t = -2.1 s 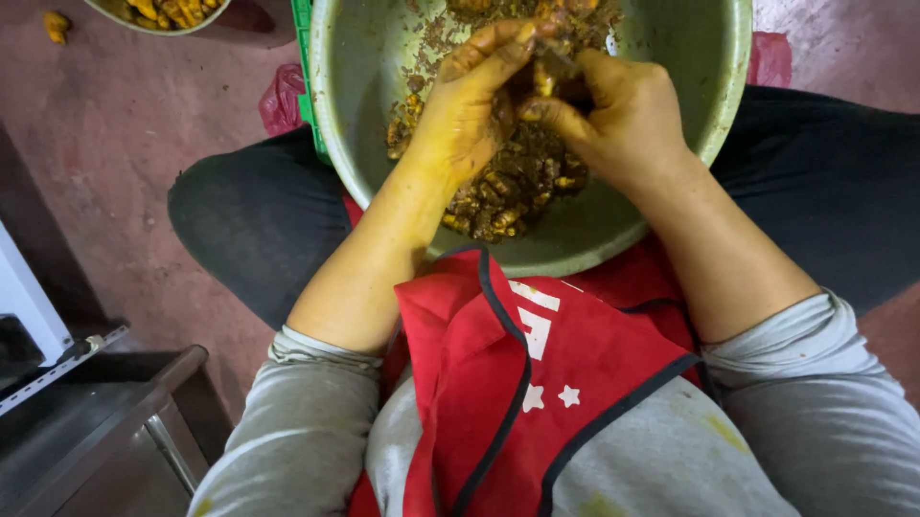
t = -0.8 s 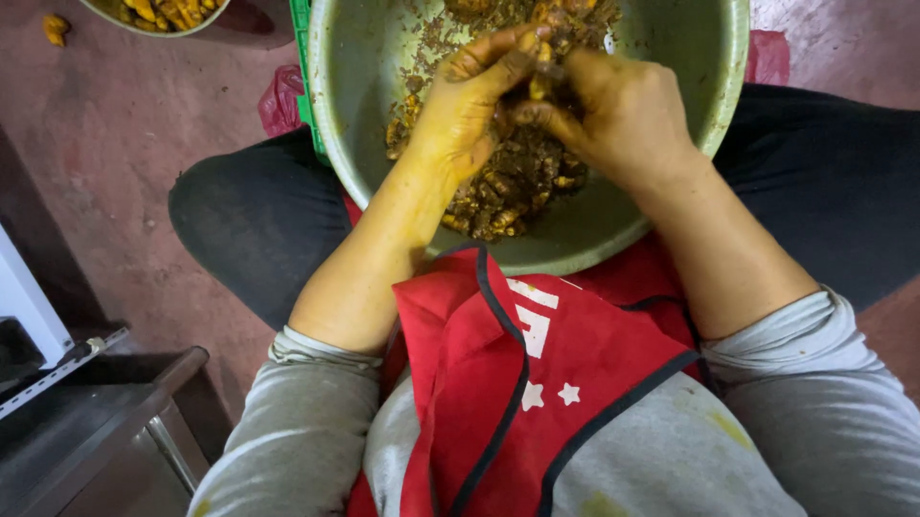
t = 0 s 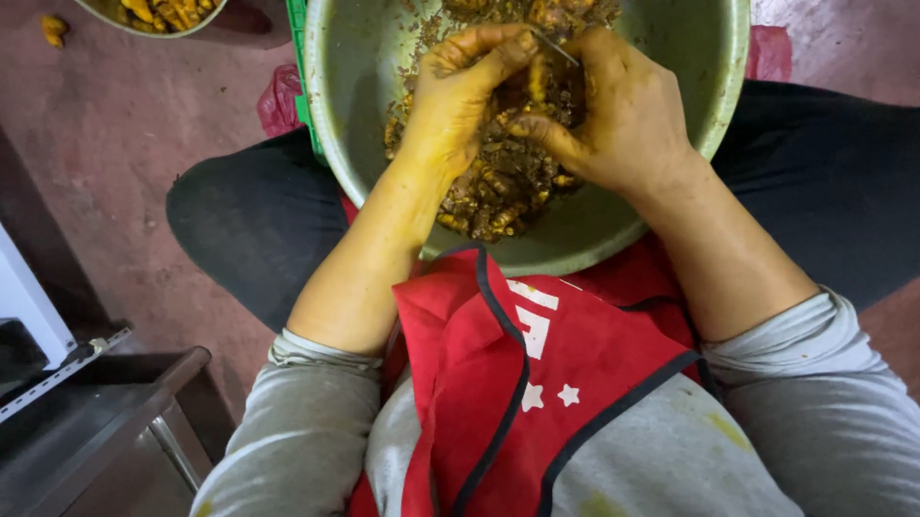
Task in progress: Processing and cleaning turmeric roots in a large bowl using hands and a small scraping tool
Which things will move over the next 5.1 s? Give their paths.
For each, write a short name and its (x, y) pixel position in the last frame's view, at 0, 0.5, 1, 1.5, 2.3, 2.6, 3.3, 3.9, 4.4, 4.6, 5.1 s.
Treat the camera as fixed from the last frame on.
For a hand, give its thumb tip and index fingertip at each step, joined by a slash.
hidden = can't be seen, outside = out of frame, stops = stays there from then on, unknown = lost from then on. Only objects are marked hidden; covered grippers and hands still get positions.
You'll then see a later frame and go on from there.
small knife with dark handle: (558, 49) (553, 63) (528, 102) (569, 38) (531, 87) (538, 84) (554, 55) (540, 77) (557, 70) (553, 56) (551, 49)
slender turmeric root: (538, 78) (538, 87) (536, 77) (535, 61) (534, 59) (540, 61) (538, 71) (534, 75) (533, 61) (542, 68) (532, 75)
left hand: (529, 46)/(529, 33) (537, 65)/(538, 49) (538, 46)/(531, 43) (524, 37)/(540, 13) (525, 37)/(537, 18) (531, 42)/(538, 21) (530, 46)/(544, 20) (536, 44)/(543, 30) (524, 32)/(536, 23) (529, 40)/(541, 18) (530, 47)/(540, 20)
right hand: (522, 119)/(572, 56) (512, 125)/(570, 64) (521, 122)/(558, 101) (561, 71)/(563, 42) (523, 103)/(567, 102) (518, 109)/(558, 92) (522, 103)/(558, 57) (522, 111)/(558, 79) (527, 98)/(574, 92) (526, 98)/(561, 59) (520, 105)/(569, 74)

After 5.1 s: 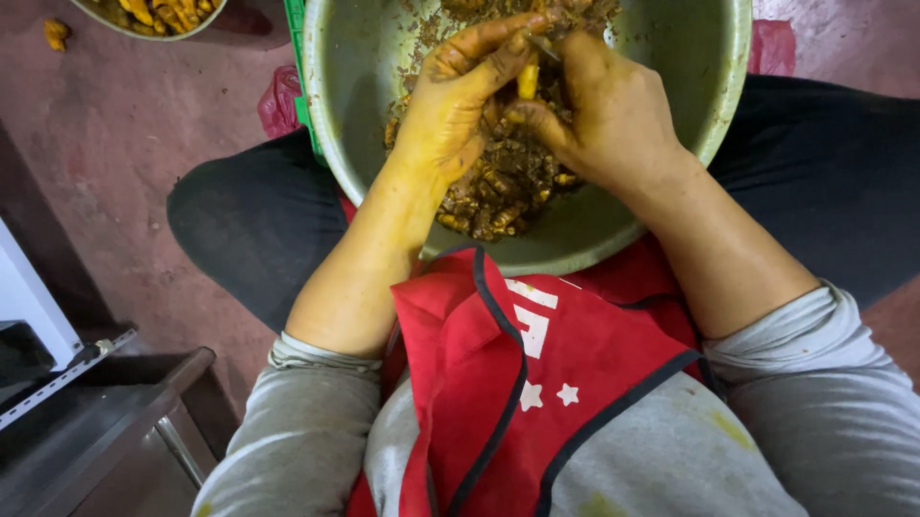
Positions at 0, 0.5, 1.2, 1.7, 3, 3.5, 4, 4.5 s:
small knife with dark handle: (546, 47) (515, 91) (533, 50) (543, 54) (598, 149) (539, 32) (541, 20) (540, 29)
slender turmeric root: (528, 75) (524, 62) (516, 43) (520, 54) (517, 41) (522, 54) stops
left hand: (525, 46)/(535, 19) (519, 31)/(528, 16) (505, 32)/(510, 0) (513, 39)/(518, 8) (508, 32)/(512, 10) (516, 44)/(520, 14) (520, 46)/(526, 18) (519, 48)/(521, 24)
right hand: (516, 105)/(565, 73) (518, 104)/(548, 92) (541, 72)/(549, 9) (540, 76)/(543, 7) (564, 40)/(558, 13) (544, 58)/(544, 9) (548, 47)/(535, 9) (548, 55)/(543, 9)

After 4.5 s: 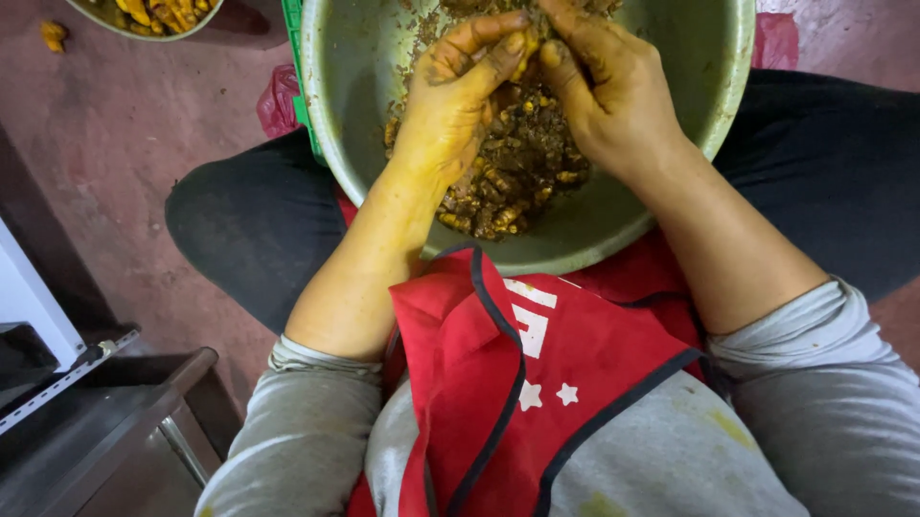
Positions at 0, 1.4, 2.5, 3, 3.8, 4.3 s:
small knife with dark handle: (542, 24) (544, 27) (607, 172) (541, 22) (612, 175) (593, 134)
slender turmeric root: (525, 52) (531, 40) (530, 30) (531, 38) (533, 31) (541, 36)
left hand: (521, 44)/(523, 19) (535, 56)/(504, 38) (527, 45)/(515, 16) (528, 53)/(502, 15) stops
right hand: (550, 50)/(546, 3) (551, 52)/(538, 6) (547, 52)/(525, 23) (547, 46)/(535, 1) (550, 52)/(533, 17) (554, 41)/(539, 20)

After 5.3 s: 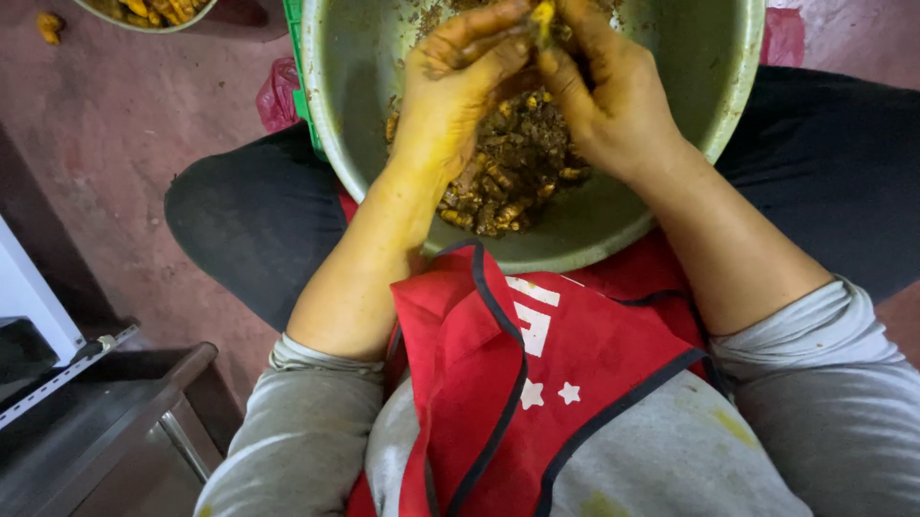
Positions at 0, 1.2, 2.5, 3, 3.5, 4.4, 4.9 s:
small knife with dark handle: (553, 32) (526, 26) (613, 180) (617, 176) (620, 172) (626, 178) (612, 154)
slender turmeric root: (543, 20) (535, 24) (531, 41) (539, 17) (535, 28) stops
left hand: (527, 47)/(521, 10) (520, 55)/(517, 15) (521, 69)/(506, 9) (515, 40)/(511, 14) (510, 37)/(513, 16) (514, 32)/(527, 18) (506, 35)/(516, 17)
right hand: (544, 50)/(540, 7) (535, 53)/(528, 4) (549, 45)/(533, 8) (541, 57)/(535, 11) (565, 30)/(560, 51) (557, 44)/(536, 14) (583, 17)/(582, 54)

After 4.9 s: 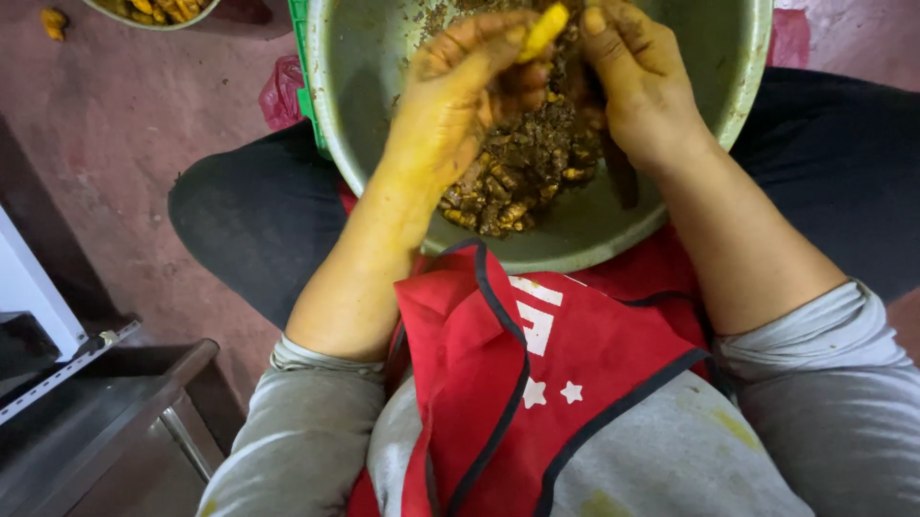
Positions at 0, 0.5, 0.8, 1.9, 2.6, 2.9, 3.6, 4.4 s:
small knife with dark handle: (615, 155) (608, 155) (624, 157) (628, 165) (629, 165) (653, 148) (676, 142) (507, 33)
left hand: (511, 35)/(521, 17) outside (515, 39)/(515, 9) (470, 130)/(511, 107) (509, 57)/(529, 28) (537, 115)/(529, 101) (617, 63)/(643, 18) outside
right hand: (588, 17)/(586, 54) (582, 18)/(581, 52) (600, 8)/(601, 34) (588, 17)/(575, 30) (603, 9)/(569, 21) outside/(617, 47) outside/(642, 13) (519, 56)/(520, 40)

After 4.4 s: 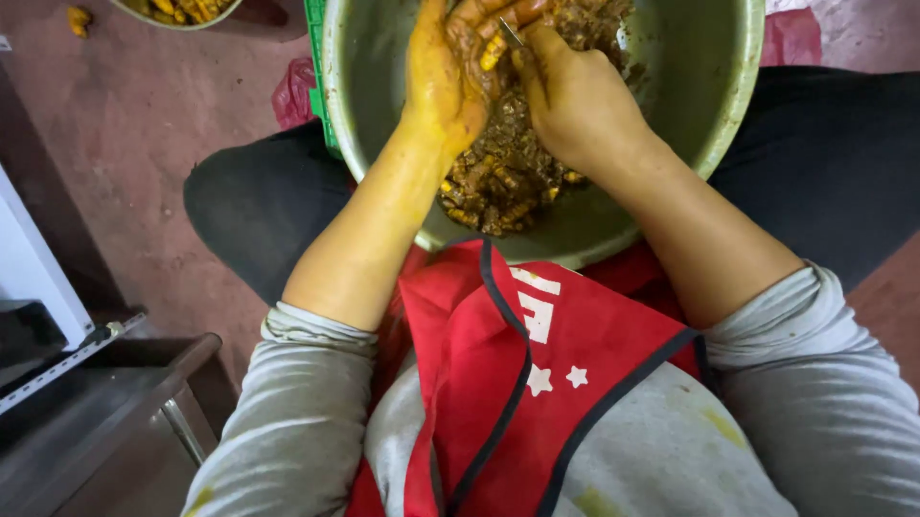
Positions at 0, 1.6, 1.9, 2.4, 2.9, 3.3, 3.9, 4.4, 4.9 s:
small knife with dark handle: (513, 39) (556, 11) (555, 10) (553, 8) (551, 7) outside (523, 38) (534, 25) outside
short ridged turmeric root: (494, 50) (517, 25) (520, 32) (520, 31) (526, 28) (525, 27) (518, 10) (514, 12) (519, 19)
left hand: outside (509, 6)/(509, 20) (509, 15)/(517, 9) (511, 12)/(518, 15) (518, 6)/outside (521, 8)/outside outside (511, 0)/outside (511, 4)/outside
right hand: (524, 61)/(525, 46) (532, 66)/(549, 13) unknown

